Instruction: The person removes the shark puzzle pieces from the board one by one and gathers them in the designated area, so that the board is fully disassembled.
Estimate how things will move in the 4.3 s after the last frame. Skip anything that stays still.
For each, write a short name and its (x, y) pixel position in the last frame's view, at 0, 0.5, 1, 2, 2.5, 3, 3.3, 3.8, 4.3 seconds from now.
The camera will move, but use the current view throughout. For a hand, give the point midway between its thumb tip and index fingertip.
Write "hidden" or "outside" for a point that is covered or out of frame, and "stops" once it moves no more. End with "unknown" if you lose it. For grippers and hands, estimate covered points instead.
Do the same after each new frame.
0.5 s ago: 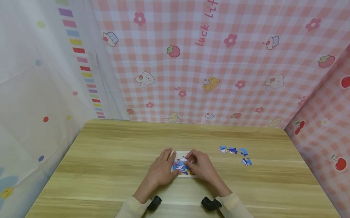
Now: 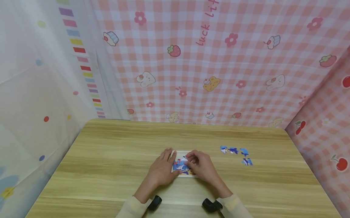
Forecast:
light blue and white puzzle piece: (184, 163) (185, 163) (192, 160) (226, 157) (233, 158) (235, 160) stops
right hand: (185, 158) (185, 159) (193, 155) (225, 153) (231, 154) (234, 156) (234, 156) (233, 154) (226, 154)

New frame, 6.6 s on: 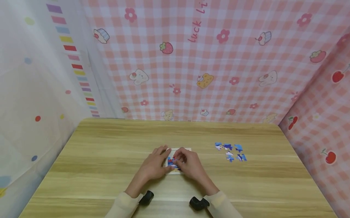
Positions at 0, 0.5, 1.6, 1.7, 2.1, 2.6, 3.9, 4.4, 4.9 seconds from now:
red and blue puzzle piece: (172, 161) (180, 159) (206, 154) (208, 154) (215, 154) (218, 154) hidden (220, 155) (220, 155)
right hand: (174, 157) (182, 156) (206, 151) (208, 151) (215, 151) (217, 152) (206, 155) (191, 161) (187, 164)

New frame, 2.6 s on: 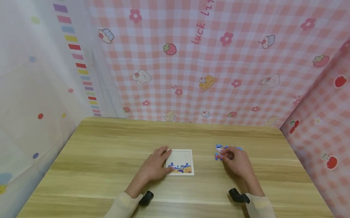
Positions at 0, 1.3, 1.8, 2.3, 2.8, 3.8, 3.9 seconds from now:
orange and blue corner puzzle piece: (188, 169) (188, 169) (188, 169) (188, 169) (188, 168) (206, 165) (208, 165)
right hand: (218, 154) (207, 157) (192, 162) (188, 165) (188, 166) (206, 161) (209, 162)

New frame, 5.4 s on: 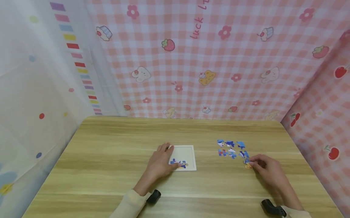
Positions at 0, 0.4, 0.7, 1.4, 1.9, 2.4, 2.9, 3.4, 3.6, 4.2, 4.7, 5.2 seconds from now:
dark blue and yellow edge puzzle piece: (183, 165) (183, 165) (183, 165) (183, 165) (183, 165) (183, 165) (182, 165) (185, 163) (190, 162) (209, 161) (225, 161) (233, 163)
right hand: (245, 159) (245, 159) (238, 157) (208, 157) (192, 158) (183, 161) (183, 162) (187, 160) (192, 160) (210, 158) (225, 159) (234, 160)

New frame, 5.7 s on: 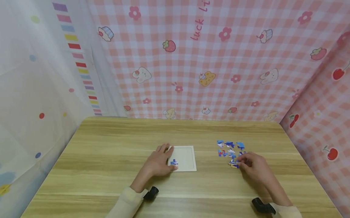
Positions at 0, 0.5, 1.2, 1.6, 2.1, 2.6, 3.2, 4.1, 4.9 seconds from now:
blue and sandy corner puzzle piece: (174, 163) (174, 163) (174, 163) (174, 163) (174, 163) (174, 163) (175, 164) (193, 165) (215, 163)
right hand: (234, 160) (232, 159) (212, 159) (197, 160) (182, 161) (176, 162) (176, 161) (193, 162) (214, 160)

